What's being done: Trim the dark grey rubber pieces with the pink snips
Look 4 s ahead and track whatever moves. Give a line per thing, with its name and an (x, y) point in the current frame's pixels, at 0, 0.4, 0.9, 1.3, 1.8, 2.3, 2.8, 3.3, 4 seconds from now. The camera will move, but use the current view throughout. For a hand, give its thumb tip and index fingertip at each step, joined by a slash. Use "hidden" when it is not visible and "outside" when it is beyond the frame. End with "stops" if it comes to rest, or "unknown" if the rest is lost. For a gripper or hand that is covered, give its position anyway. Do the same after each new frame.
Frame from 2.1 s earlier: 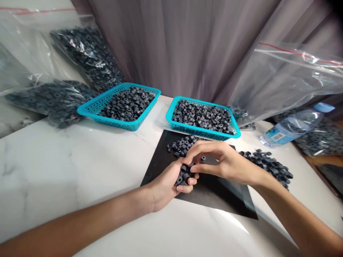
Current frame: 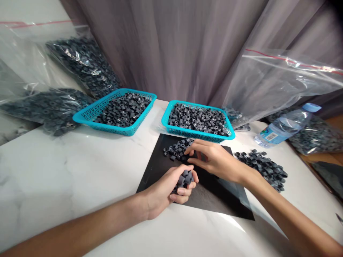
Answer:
handful of dark grey rubber pieces: (184, 181) (191, 191) (189, 200) (195, 220) (204, 248) outside (196, 214) (181, 168) (179, 166)
left hand: (195, 167)/(195, 181) (207, 179)/(195, 197) (209, 204)/(183, 209) (193, 253)/(180, 237) (212, 232)/(200, 236) outside (200, 161)/(188, 176) (191, 157)/(187, 165) (187, 154)/(188, 157)
right hand: (191, 159)/(186, 158) (181, 162)/(179, 159) (186, 160)/(185, 162) (192, 163)/(192, 166) (193, 157)/(194, 160) (196, 150)/(196, 154) (197, 153)/(196, 154) (185, 165)/(185, 168) (189, 155)/(189, 160)

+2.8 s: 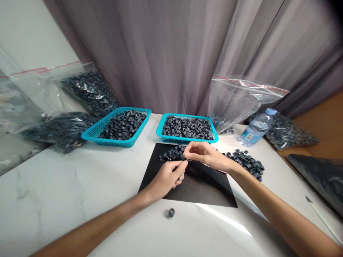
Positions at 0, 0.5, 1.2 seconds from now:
handful of dark grey rubber pieces: (189, 207) (174, 170) (173, 168)
left hand: (188, 162)/(181, 176) (182, 160)/(179, 167) (180, 158)/(180, 161)
right hand: (185, 155)/(185, 157) (175, 165)/(177, 169) (180, 158)/(180, 163)

